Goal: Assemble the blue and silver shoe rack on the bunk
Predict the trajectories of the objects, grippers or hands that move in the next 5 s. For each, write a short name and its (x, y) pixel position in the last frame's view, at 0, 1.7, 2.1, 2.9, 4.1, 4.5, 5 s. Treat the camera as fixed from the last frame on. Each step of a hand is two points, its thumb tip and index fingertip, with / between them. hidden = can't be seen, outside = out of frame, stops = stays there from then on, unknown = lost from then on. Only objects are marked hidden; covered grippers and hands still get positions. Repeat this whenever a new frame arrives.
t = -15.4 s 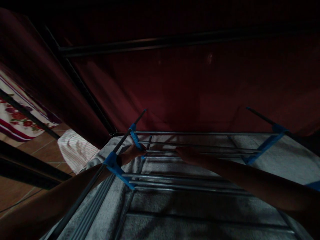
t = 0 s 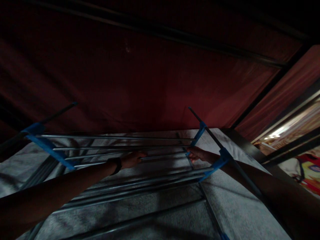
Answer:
blue and silver shoe rack: (138, 180) (137, 185) (137, 186) (137, 186) (137, 186) (134, 186) (132, 187)
left hand: (140, 161)/(148, 161) (174, 187)/(181, 183) (175, 186)/(180, 183) unknown

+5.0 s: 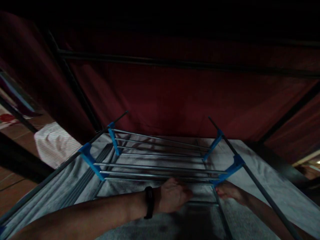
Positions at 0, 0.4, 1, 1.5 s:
left hand: (184, 198)/(186, 201) (182, 145)/(186, 141) (182, 137)/(188, 137) (178, 136)/(186, 134)

